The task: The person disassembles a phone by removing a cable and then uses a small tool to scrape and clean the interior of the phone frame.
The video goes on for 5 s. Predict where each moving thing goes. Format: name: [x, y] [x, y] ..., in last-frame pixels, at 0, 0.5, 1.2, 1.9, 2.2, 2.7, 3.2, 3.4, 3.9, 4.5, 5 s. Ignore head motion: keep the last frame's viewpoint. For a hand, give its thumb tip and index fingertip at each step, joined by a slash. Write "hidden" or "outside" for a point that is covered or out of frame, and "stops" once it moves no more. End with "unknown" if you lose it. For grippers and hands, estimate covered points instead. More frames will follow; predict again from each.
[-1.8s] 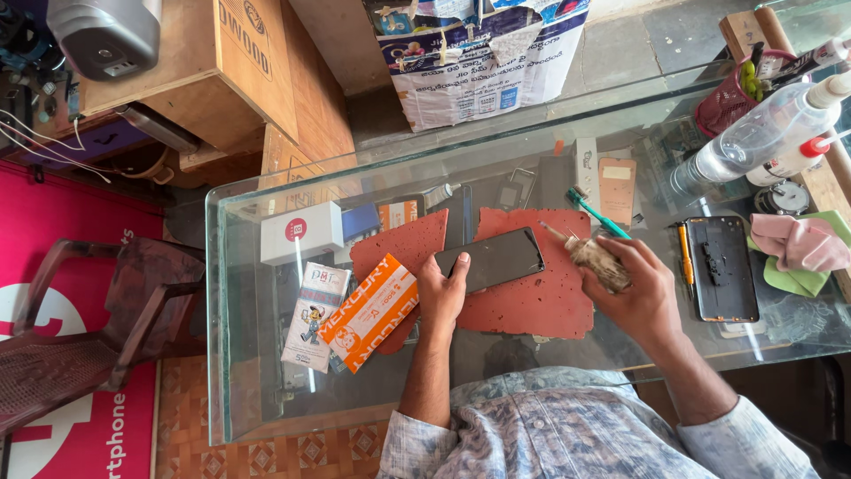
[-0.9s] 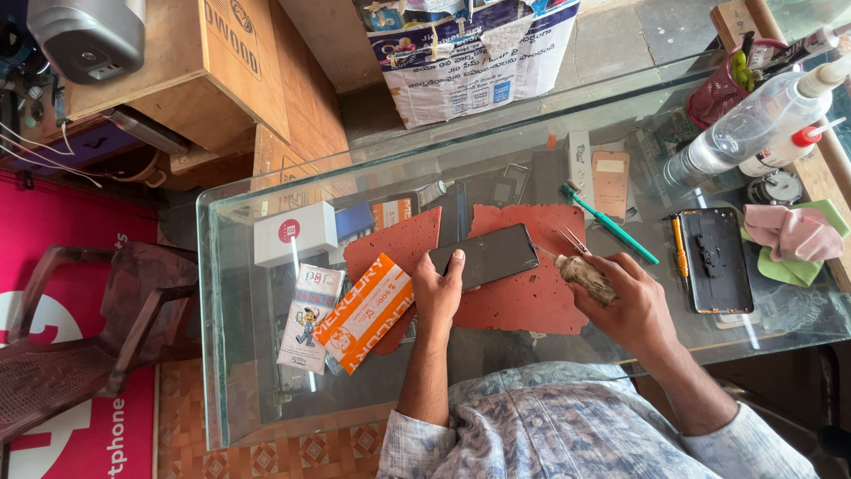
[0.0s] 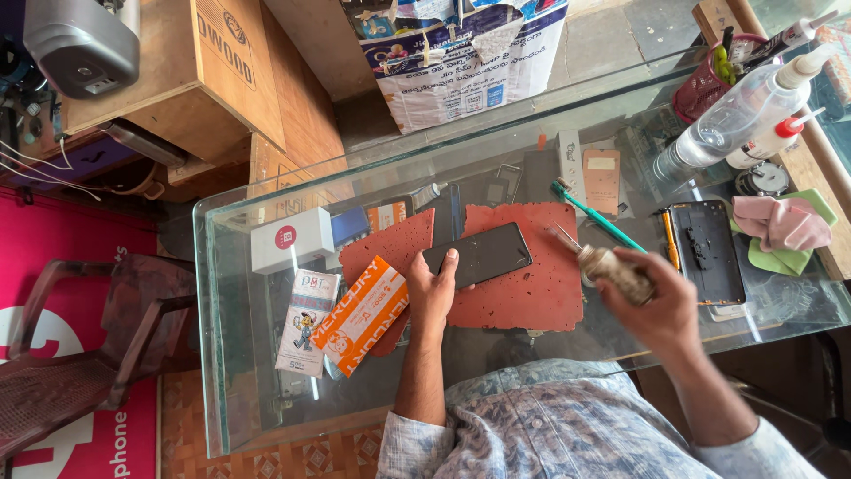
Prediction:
small stained needle-tip bottle: [616, 273] [641, 162] [637, 173] stops
black phone frame: [479, 258] [487, 258] [486, 261] [487, 264] [485, 264] [485, 264] [483, 268] [485, 269] [488, 276] stops
phone display panel with orange flex cable: [479, 257] [487, 257] [486, 260] [487, 262] [485, 263] [485, 263] [483, 267] [485, 269] [488, 277] stops
metal tweezers: [568, 241] [568, 241] [574, 257] [584, 271] [571, 259] [572, 256] [566, 269] [566, 271] [572, 258] [578, 258] [580, 265]
left hand: [453, 250]/[450, 249] [490, 283]/[445, 243] [476, 294]/[454, 245] [478, 293]/[454, 247] [473, 295]/[453, 245] [471, 294]/[453, 246] [467, 298]/[455, 248] [468, 298]/[456, 251] [470, 305]/[452, 259] [470, 305]/[456, 271] [474, 308]/[455, 267]
right hand: [600, 284]/[615, 250] [629, 172]/[660, 146] [579, 254]/[581, 246] [570, 250]/[561, 247] [556, 248]/[549, 240] [562, 242]/[556, 237] [556, 259]/[552, 249] [555, 264]/[549, 249] [563, 254]/[562, 247] [567, 255]/[566, 252] [567, 261]/[568, 261]

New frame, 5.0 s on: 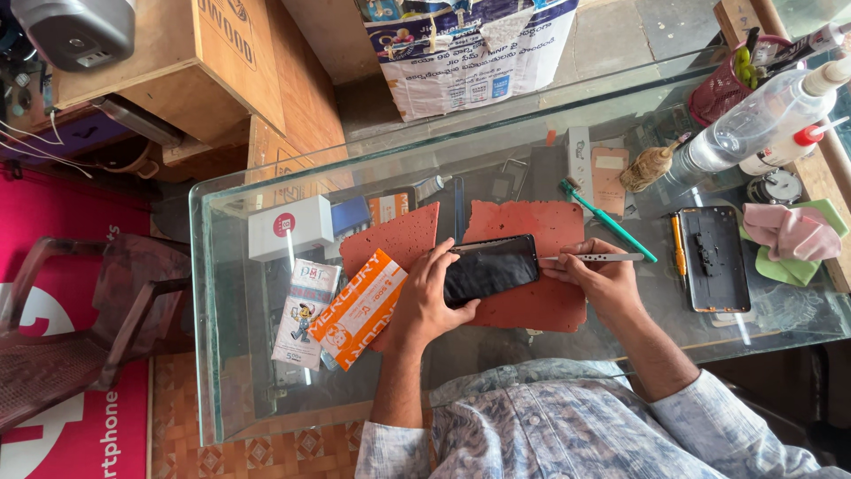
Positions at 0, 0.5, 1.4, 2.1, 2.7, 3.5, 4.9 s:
black phone frame: [489, 269] [489, 265] [493, 262] [491, 261] [490, 260] [492, 247] [498, 257]
phone display panel with orange flex cable: [489, 271] [489, 266] [493, 262] [491, 259] [490, 257] [491, 241] [498, 255]
metal tweezers: [594, 258] [588, 269] [589, 264] [572, 270] [571, 267] [570, 244] [566, 256]
left hand: [474, 300]/[456, 258] [472, 296]/[454, 252] [476, 291]/[457, 249] [471, 289]/[457, 243] [474, 288]/[455, 242] [473, 262]/[453, 239] [481, 288]/[466, 241]
right hand: [569, 255]/[570, 255] [564, 271]/[561, 268] [566, 262]/[561, 254] [546, 276]/[546, 259] [546, 269]/[545, 255] [543, 245]/[542, 231] [550, 255]/[551, 246]

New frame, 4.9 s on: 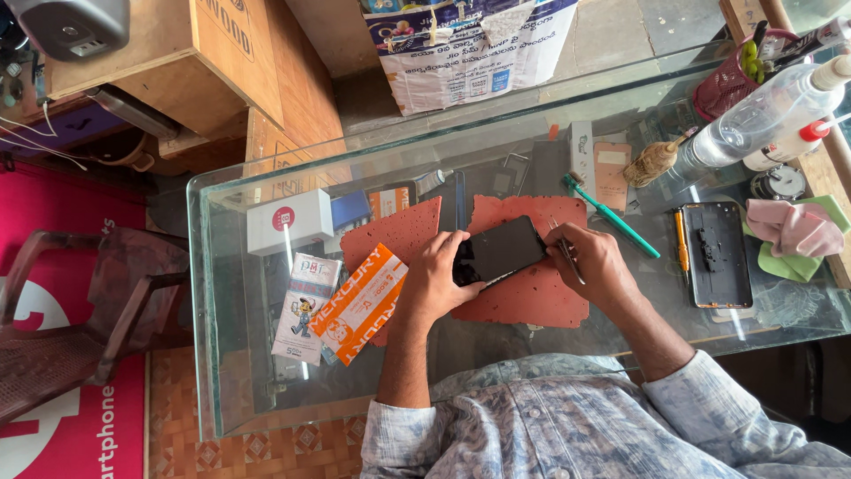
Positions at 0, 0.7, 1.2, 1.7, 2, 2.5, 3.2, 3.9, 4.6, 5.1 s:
black phone frame: [500, 253] [502, 251] [505, 252] [506, 272] [512, 281] [513, 280] [518, 278] [520, 277] [524, 283] [551, 260]
phone display panel with orange flex cable: [500, 250] [502, 249] [500, 241] [478, 269] [473, 305] hidden hidden hidden [511, 255] [453, 239]
metal tweezers: [568, 253] [600, 257] [561, 233] [562, 238] [561, 241] [551, 251] [560, 251] [556, 247] [584, 250] [640, 251]
left hand: [482, 283]/[468, 236] [486, 278]/[467, 233] [477, 250]/[475, 242] [467, 262]/[478, 263] [495, 260]/[512, 259] [496, 249]/[516, 251] [511, 248]/[520, 248] [499, 245]/[522, 247] [497, 246]/[518, 233] [417, 220]/[462, 206]
right hand: [552, 251]/[553, 242] [582, 244]/[576, 231] [541, 242]/[538, 214] [539, 234]/[534, 219] [539, 240]/[534, 228] [525, 252]/[529, 233] [535, 245]/[539, 231] [533, 246]/[533, 221] [555, 242]/[547, 236] [610, 228]/[607, 219]

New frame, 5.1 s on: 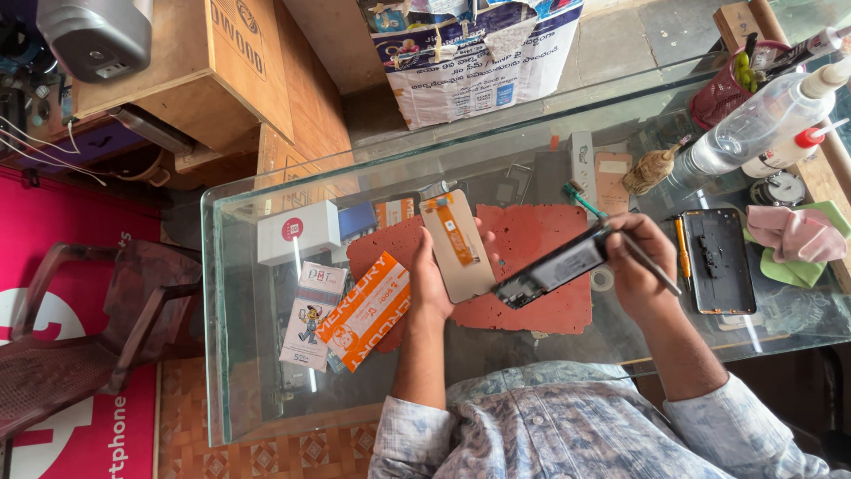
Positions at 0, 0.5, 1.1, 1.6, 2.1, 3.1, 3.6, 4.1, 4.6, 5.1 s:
black phone frame: [555, 267] [554, 244] [569, 250] [585, 258] [555, 248] [506, 267] [511, 259] [502, 263] [497, 259] [498, 256]
phone display panel with orange flex cable: [457, 246] [451, 248] [505, 262] [522, 272] [432, 236] [385, 238] stops
metal tweezers: [644, 258] [638, 262] [630, 270] [629, 270] [631, 270] [599, 295] [610, 259] [647, 250] stops
left hand: [422, 227]/[465, 214] [447, 244]/[439, 212] [501, 254]/[498, 196] [512, 261]/[528, 201] [427, 223]/[413, 199] [501, 246]/[496, 239] [504, 234]/[494, 221] [498, 231]/[491, 225] [491, 228]/[484, 230] [491, 222]/[481, 222]
right hand: [613, 236]/[610, 226] [613, 240]/[612, 227] [610, 248]/[615, 241] [610, 251]/[615, 244] [613, 250]/[617, 245] [581, 284]/[579, 261] [601, 272]/[602, 252] [646, 234]/[647, 222] [847, 27]/[848, 13] [639, 211]/[645, 208]

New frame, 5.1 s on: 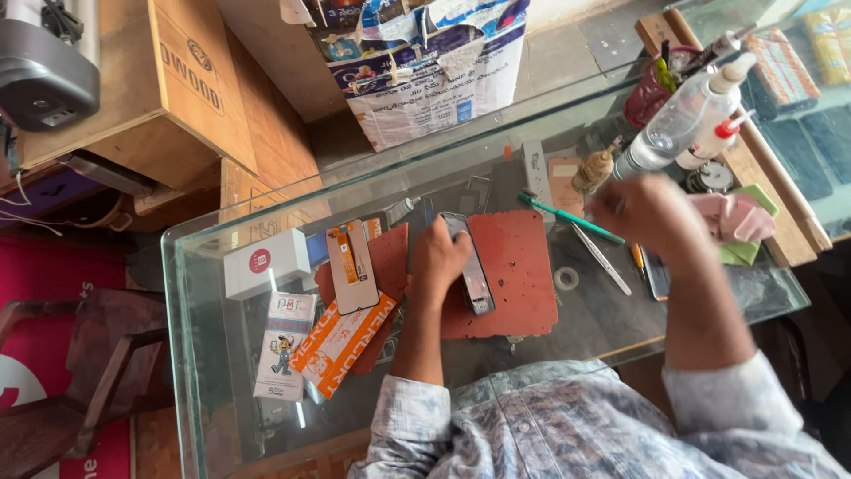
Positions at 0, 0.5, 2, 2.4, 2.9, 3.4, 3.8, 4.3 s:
small stained needle-tip bottle: [593, 170] [593, 170] [527, 251] [528, 251] [534, 252] stops
left hand: [460, 233]/[451, 234] [467, 239]/[454, 234] [464, 238]/[460, 235] [468, 243]/[459, 222] [470, 245]/[465, 221] [471, 255]/[464, 224] [469, 258]/[449, 220] [472, 252]/[453, 214]
right hand: [597, 211]/[602, 207] [575, 191]/[607, 154] [526, 266]/[530, 236] [523, 265]/[530, 234] [530, 265]/[536, 234] stops

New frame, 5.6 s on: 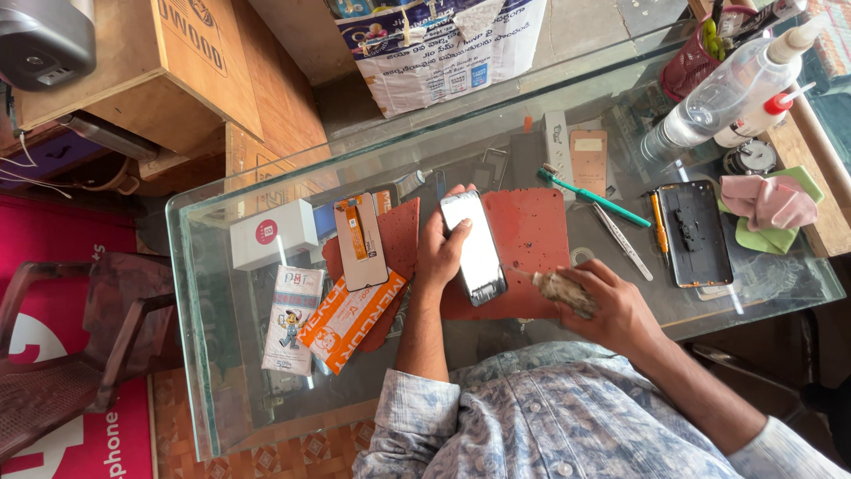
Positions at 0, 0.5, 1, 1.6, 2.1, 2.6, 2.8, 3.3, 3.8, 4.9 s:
small stained needle-tip bottle: [565, 293] [547, 319] [564, 308] [588, 285] [634, 145] [630, 153] stops
clear plastic spray bottle: [722, 94] [722, 94] [722, 94] [722, 94] [722, 94] [720, 94] [732, 108] [738, 127] stops
thin metal scraping tool: hidden hidden hidden hidden hidden hidden hidden hidden [746, 52] [779, 25]
left hand: [469, 223]/[464, 191] [450, 209]/[441, 182] [451, 210]/[442, 183] [456, 215]/[440, 181] [465, 232]/[462, 199] stops
right hand: [562, 309]/[562, 269] [544, 335]/[542, 293] [557, 325]/[560, 285] [579, 298]/[586, 262] [613, 160]/[651, 132] [713, 87]/[813, 19] [724, 108]/[809, 48] outside [760, 39]/[765, 43] outside

